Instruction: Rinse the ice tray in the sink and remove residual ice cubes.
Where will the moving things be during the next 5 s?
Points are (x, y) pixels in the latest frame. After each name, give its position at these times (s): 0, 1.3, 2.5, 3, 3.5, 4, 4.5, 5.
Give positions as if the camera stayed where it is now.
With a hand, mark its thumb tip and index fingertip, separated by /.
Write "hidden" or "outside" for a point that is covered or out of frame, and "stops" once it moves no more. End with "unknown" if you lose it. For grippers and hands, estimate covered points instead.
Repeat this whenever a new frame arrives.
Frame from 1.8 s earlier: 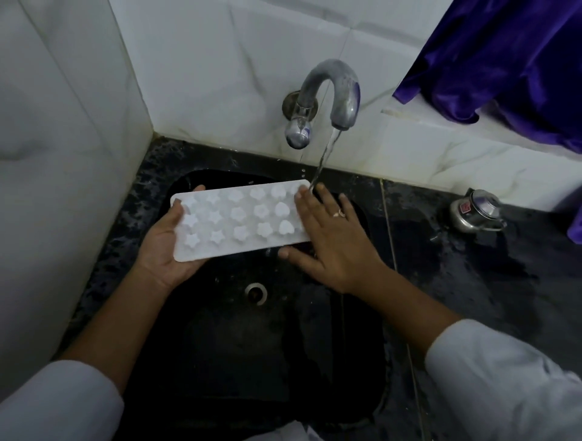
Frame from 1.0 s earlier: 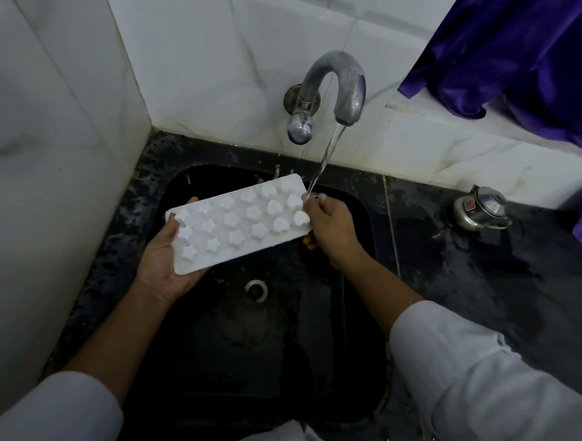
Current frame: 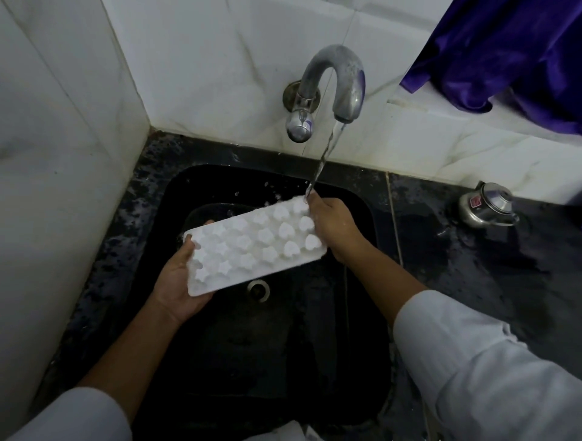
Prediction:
white plastic ice tray: (256, 245) (267, 223) (269, 234) (311, 235) (315, 235) (312, 251) (305, 262) (290, 235)
left hand: (194, 238)/(215, 224) (258, 224)/(264, 217) (264, 231)/(263, 222) (289, 237)/(293, 227) (292, 227)/(288, 216) (279, 205)/(285, 200) (281, 208)/(287, 206) (248, 191)/(251, 207)
right hand: (307, 193)/(306, 217) (291, 224)/(281, 237) (292, 227)/(277, 243) (324, 233)/(316, 240) (330, 230)/(323, 238) (336, 247)/(325, 251) (333, 255)/(322, 251) (341, 231)/(330, 235)

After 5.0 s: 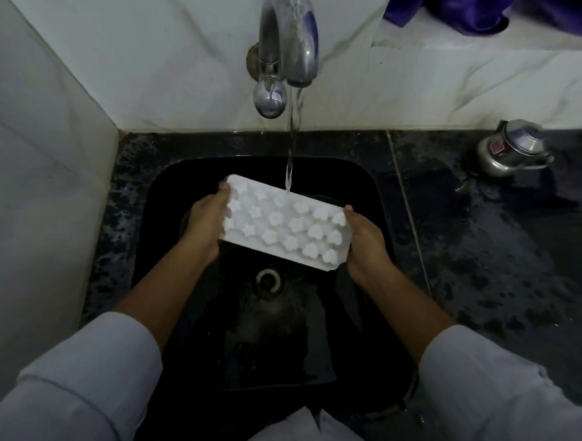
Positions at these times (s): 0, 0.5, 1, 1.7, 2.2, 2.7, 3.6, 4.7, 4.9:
white plastic ice tray: (285, 223) (258, 220) (280, 217) (249, 212) (308, 218) (250, 195) (279, 214) (231, 203) (268, 187)
left hand: (230, 182)/(237, 200) (198, 192)/(230, 186) (235, 194)/(260, 188) (187, 206)/(215, 210) (224, 178)/(258, 196) (116, 153)/(178, 166) (196, 228)/(234, 249) (66, 215)/(155, 214) (140, 199)/(206, 208)
right hand: (340, 209)/(329, 215) (267, 190)/(300, 171) (245, 213)/(274, 190) (285, 162)/(286, 176) (373, 206)/(362, 212) (324, 201)/(316, 187) (300, 167)/(324, 180) (315, 185)/(301, 179) (348, 155)/(330, 153)

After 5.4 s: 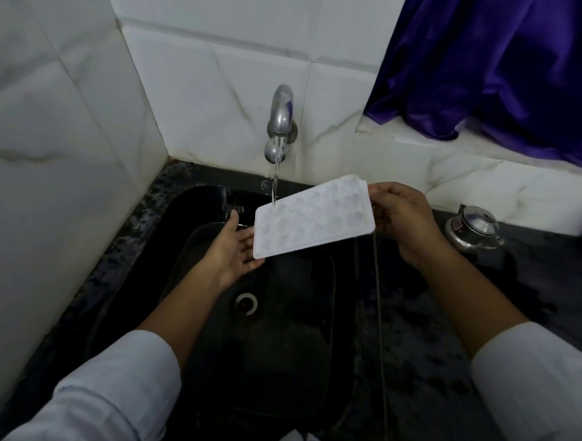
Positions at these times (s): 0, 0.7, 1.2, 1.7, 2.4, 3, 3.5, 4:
white plastic ice tray: (315, 216) (216, 225) (229, 235) (247, 239) (256, 257) (236, 278) (229, 240) (235, 282)
left hand: (237, 209)/(265, 230) (158, 225)/(170, 222) (173, 233)/(182, 232) (188, 223)/(201, 219) (196, 242)/(204, 241) (177, 268)/(186, 261) (139, 224)/(145, 196) (183, 261)/(194, 268)
right hand: (371, 195)/(362, 197) (286, 153)/(279, 172) (283, 146)/(274, 166) (301, 205)/(288, 223) (301, 228)/(298, 242) (286, 270)/(281, 271) (312, 242)/(317, 222) (286, 276)/(277, 291)

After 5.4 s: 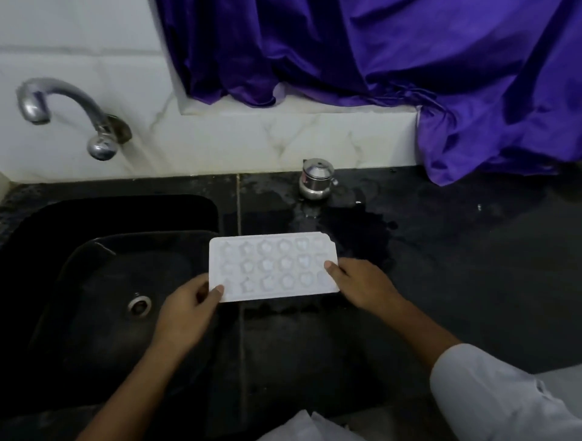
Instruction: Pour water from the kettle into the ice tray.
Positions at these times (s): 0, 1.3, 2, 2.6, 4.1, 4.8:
white plastic ice tray: (274, 266) (354, 285) stops
small steel kettle with lid: (316, 180) (317, 179) (357, 192) (458, 241) (423, 235) (419, 240)
left hand: (220, 287)/(224, 280) (329, 300)/(292, 271) (331, 302)/(292, 271) (337, 312)/(294, 274) stops
right hand: (327, 260)/(342, 283) (332, 172)/(337, 181) (380, 185)/(393, 196) (479, 213)/(497, 230) (436, 206)/(450, 224) (421, 214)/(447, 234)

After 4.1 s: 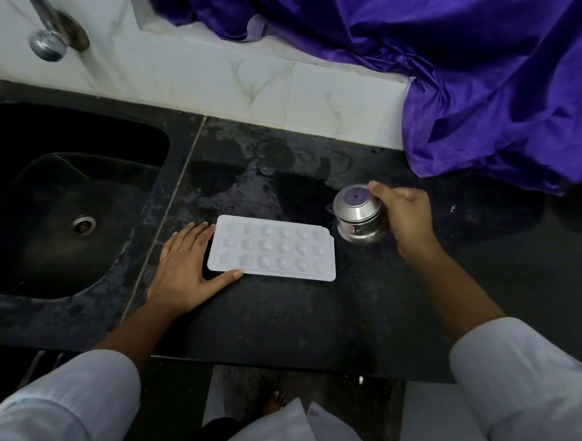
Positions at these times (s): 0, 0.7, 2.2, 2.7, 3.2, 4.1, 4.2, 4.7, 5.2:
small steel kettle with lid: (358, 215) (354, 218) (345, 201) (311, 212) (312, 211) (281, 210) (281, 207) (297, 176) (260, 206)
right hand: (371, 182)/(381, 205) (355, 188)/(375, 215) (363, 170)/(371, 187) (306, 182)/(336, 203) (307, 180)/(336, 204) (271, 178)/(302, 197) (273, 177)/(303, 195) (316, 142)/(322, 162) (249, 176)/(280, 193)

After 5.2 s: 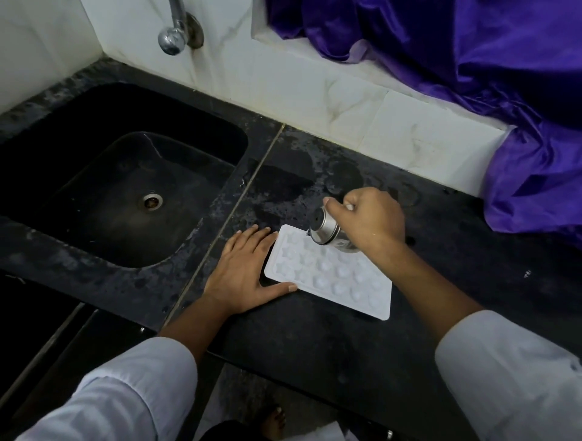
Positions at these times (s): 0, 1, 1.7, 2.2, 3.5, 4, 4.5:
small steel kettle with lid: (334, 228) (340, 238) (365, 232) (367, 243) (376, 255) (372, 252) (429, 241)
right hand: (329, 196)/(359, 220) (337, 207)/(371, 231) (389, 203)/(389, 226) (373, 210)/(400, 243) (377, 227)/(410, 254) (374, 223)/(405, 253) (465, 215)/(465, 240)

